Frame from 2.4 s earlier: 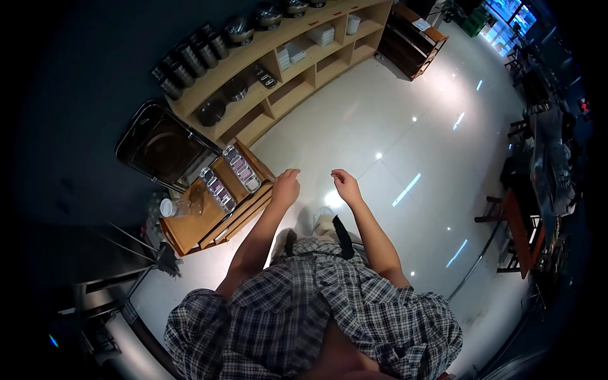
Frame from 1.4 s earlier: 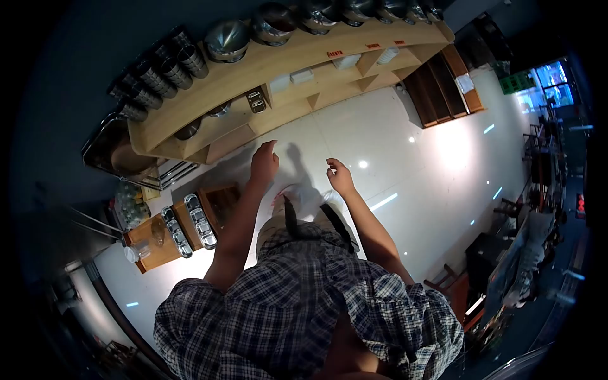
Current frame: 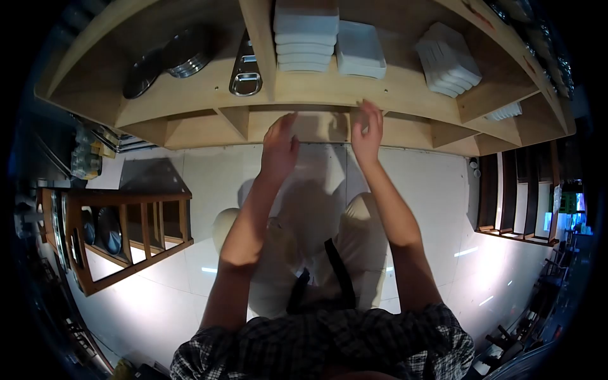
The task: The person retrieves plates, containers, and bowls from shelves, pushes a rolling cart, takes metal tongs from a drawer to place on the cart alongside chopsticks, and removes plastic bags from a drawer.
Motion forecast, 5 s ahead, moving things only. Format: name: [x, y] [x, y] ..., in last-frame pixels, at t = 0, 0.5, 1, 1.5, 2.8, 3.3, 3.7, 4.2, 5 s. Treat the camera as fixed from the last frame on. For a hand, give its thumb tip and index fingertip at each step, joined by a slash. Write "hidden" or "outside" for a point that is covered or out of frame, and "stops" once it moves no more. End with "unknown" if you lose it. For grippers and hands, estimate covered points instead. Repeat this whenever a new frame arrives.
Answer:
white rectangular dish: [306, 15] [302, 20] [309, 21] [378, 92] hidden hidden hidden [57, 300] [106, 252]
left hand: [293, 137]/[294, 115] [285, 131]/[284, 109] [276, 137]/[275, 114] [293, 131]/[297, 116] unknown
right hand: [358, 120]/[362, 104] [319, 33]/[326, 10] [330, 33]/[338, 15] [381, 160]/[390, 152] unknown

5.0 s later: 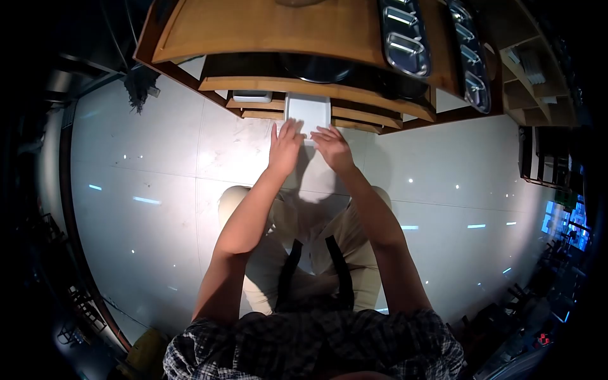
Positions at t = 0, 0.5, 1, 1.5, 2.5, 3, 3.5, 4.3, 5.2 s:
white rectangular dish: [308, 114] [314, 99] [308, 99] hidden hidden hidden hidden hidden hidden
left hand: [298, 148]/[304, 137] [306, 124]/[307, 103] [307, 129]/[304, 107] [307, 174]/[305, 158] unknown
right hand: [317, 147]/[312, 137] [323, 114]/[318, 107] [321, 110]/[316, 101] [335, 198]/[336, 177] [545, 302]/[555, 289] [563, 246]/[567, 239] [571, 231]/[572, 229] [580, 154]/[580, 149] [558, 142]/[559, 138]

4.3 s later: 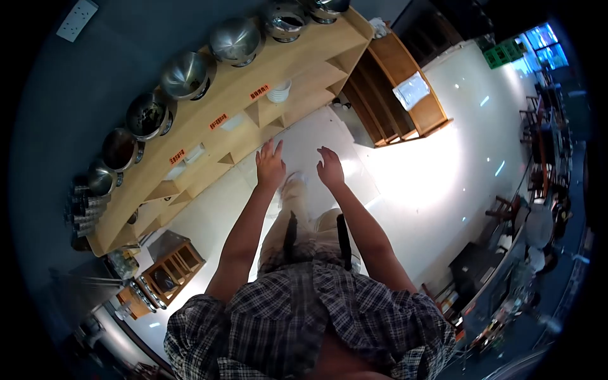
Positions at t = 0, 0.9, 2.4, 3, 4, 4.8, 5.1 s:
small white bowl: [278, 87] [278, 87] [285, 102] [278, 129] hidden [280, 132] [284, 133]
small white bowl: hidden hidden hidden [279, 94] [277, 89] [285, 123] [285, 125]
left hand: [280, 161]/[280, 141] [287, 148]/[282, 133] [274, 138]/[265, 133] [284, 138]/[279, 137] unknown
right hand: [321, 163]/[319, 150] [315, 144]/[312, 137] [290, 113]/[293, 107] [286, 106]/[286, 95] [281, 94]/[284, 87] [292, 127]/[293, 123] [292, 130]/[292, 125]

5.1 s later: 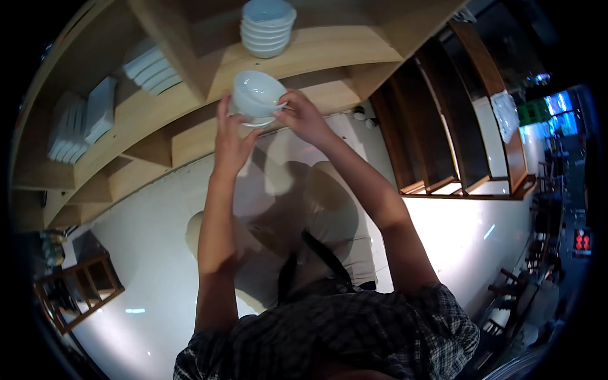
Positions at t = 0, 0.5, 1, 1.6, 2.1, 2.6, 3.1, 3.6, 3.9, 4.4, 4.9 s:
small white bowl: [253, 118] [254, 118] [247, 163] hidden hidden hidden hidden hidden hidden hidden hidden
small white bowl: [258, 93] [252, 94] [238, 134] hidden hidden hidden hidden hidden hidden [84, 319] [87, 298]
left hand: [260, 130]/[252, 117] [256, 127]/[246, 112] [252, 175]/[239, 167] unknown
right hand: [274, 114]/[278, 103] [264, 130]/[267, 113] [269, 164]/[264, 155] unknown

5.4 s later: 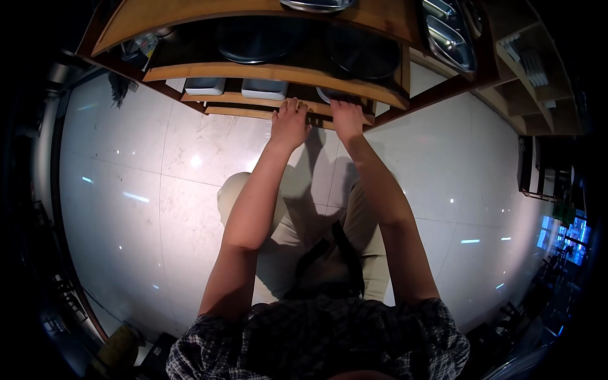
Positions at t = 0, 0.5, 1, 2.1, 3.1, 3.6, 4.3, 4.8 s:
wooden rolling cart: [280, 46] [280, 46] [280, 46] [264, 12] [276, 24] [277, 40] [287, 62] [345, 87]
left hand: [307, 128]/[304, 105] [310, 126]/[306, 102] [301, 176]/[303, 153] [525, 30]/outside [487, 77]/[479, 81] [502, 85]/[490, 84] [517, 189]/[508, 178] [538, 224]/[533, 221]
right hand: [336, 110]/[334, 107] [323, 123]/[318, 112] [351, 199]/[348, 184] [520, 25]/outside [508, 28]/[504, 25] [499, 58]/[488, 53] [513, 132]/[504, 129] [538, 177]/[532, 175]

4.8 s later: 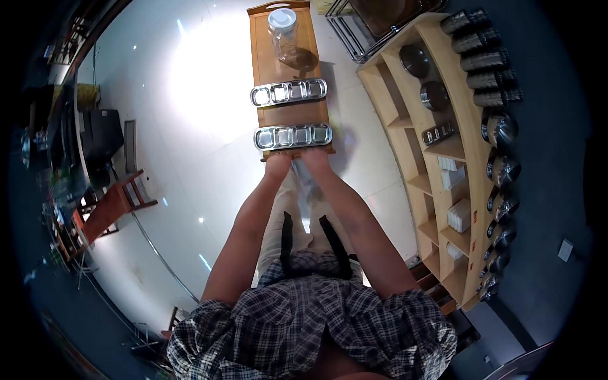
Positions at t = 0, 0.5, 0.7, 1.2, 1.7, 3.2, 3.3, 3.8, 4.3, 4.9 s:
wooden rolling cart: [289, 81] [296, 116] [297, 133] [302, 185] [312, 233] [333, 314] [335, 318] [339, 327] [344, 333] [347, 340]
left hand: [285, 159]/[285, 157] [294, 201]/[296, 198] [296, 216]/[295, 213] [301, 262]/[301, 259] [309, 297]/[309, 295] [330, 347]/[330, 346] [332, 350]/[332, 348] [337, 355]/[337, 354] [345, 357]/[344, 356] [349, 363]/[350, 361]
right hand: [304, 151]/[304, 150] [315, 198]/[315, 196] [315, 214]/[315, 214] [319, 259]/[319, 258] [326, 296]/[326, 294] [342, 345]/[341, 344] [343, 348]/[343, 346] [347, 353]/[346, 351] [353, 356]/[353, 354] [358, 359]/[358, 357]

